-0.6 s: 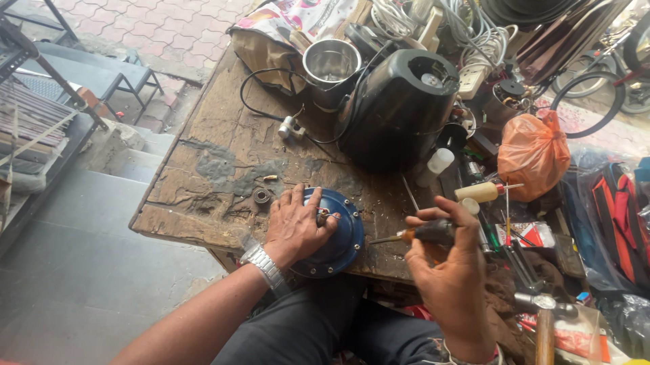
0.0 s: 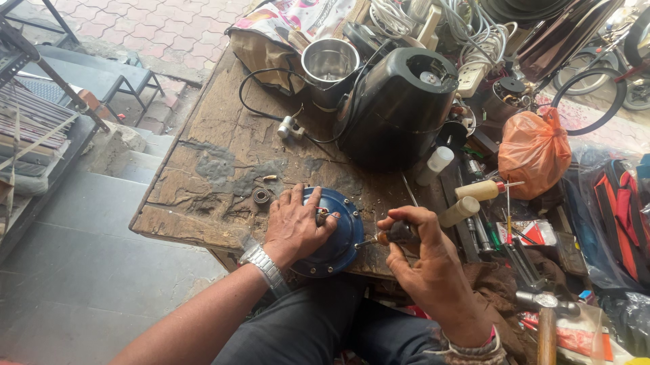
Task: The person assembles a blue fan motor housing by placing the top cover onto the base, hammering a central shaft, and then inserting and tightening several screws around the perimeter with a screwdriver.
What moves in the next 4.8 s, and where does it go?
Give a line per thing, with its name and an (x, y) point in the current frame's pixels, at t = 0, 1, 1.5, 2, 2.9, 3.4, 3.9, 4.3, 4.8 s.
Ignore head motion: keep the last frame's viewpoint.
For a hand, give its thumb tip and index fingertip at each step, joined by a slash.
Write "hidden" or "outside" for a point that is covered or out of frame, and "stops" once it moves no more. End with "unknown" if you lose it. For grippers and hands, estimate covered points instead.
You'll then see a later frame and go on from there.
screwdriver with black and orange handle: (384, 237) (387, 201) (376, 198) (391, 211) (412, 233) (389, 236) (387, 235) (375, 218) (381, 222)
left hand: (335, 217)/(315, 186) (337, 216)/(331, 186) (337, 217)/(330, 187) (336, 218)/(329, 188) (334, 214)/(319, 185) (336, 211)/(311, 184) (336, 214)/(318, 181) (338, 221)/(332, 188) (338, 220)/(333, 188)
right hand: (388, 246)/(396, 210) (414, 187)/(399, 190) (398, 215)/(373, 218) (442, 190)/(418, 194) (436, 206)/(425, 217) (418, 207)/(405, 218) (430, 207)/(401, 215) (376, 219)/(365, 225) (406, 231)/(394, 233)

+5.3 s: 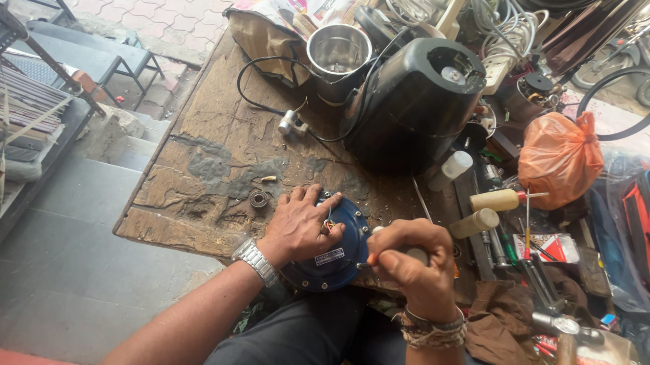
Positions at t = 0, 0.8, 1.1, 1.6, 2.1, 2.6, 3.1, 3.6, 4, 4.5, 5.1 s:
blue round fan motor housing: (325, 243) (322, 244) (324, 243) (324, 243) (323, 244) (321, 245) (320, 246) (321, 243) (334, 234) (343, 215) (342, 225)
screwdriver with black and orange handle: (390, 261) (384, 257) (398, 250) (416, 269) (406, 244) (409, 226) stops
left hand: (341, 228)/(336, 192) (341, 229)/(335, 192) (341, 229)/(337, 191) (339, 229)/(333, 193) (337, 229)/(334, 194) (335, 222)/(345, 201) (352, 189)/(343, 239) (302, 299)/(311, 233) (307, 273)/(321, 193) (312, 253)/(329, 181) (307, 261)/(326, 192)
right hand: (388, 261)/(376, 260) (396, 263)/(370, 262) (413, 204)/(405, 212) (445, 238)/(458, 238) (411, 275)/(411, 255) (328, 289)/(367, 243) (317, 299)/(366, 235) (331, 293)/(373, 230) (337, 279)/(381, 229) (347, 267)/(389, 225) (355, 261)/(388, 224)

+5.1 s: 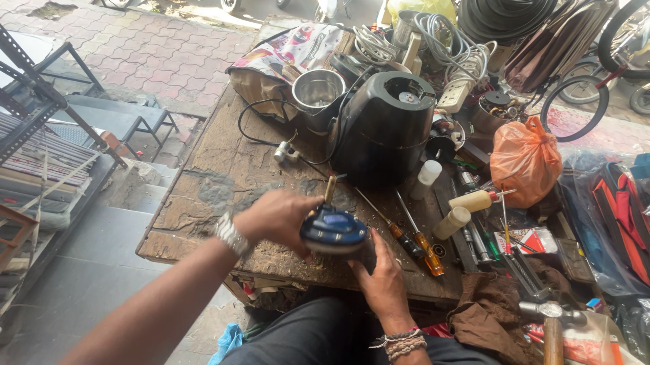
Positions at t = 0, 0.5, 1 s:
blue round fan motor housing: (334, 230) (319, 250) (318, 252)
left hand: (304, 262)/(319, 203) (317, 285)/(310, 221) (338, 236)/(321, 206)
right hand: (349, 262)/(377, 228) (355, 266)/(359, 245) (344, 230)/(346, 218)

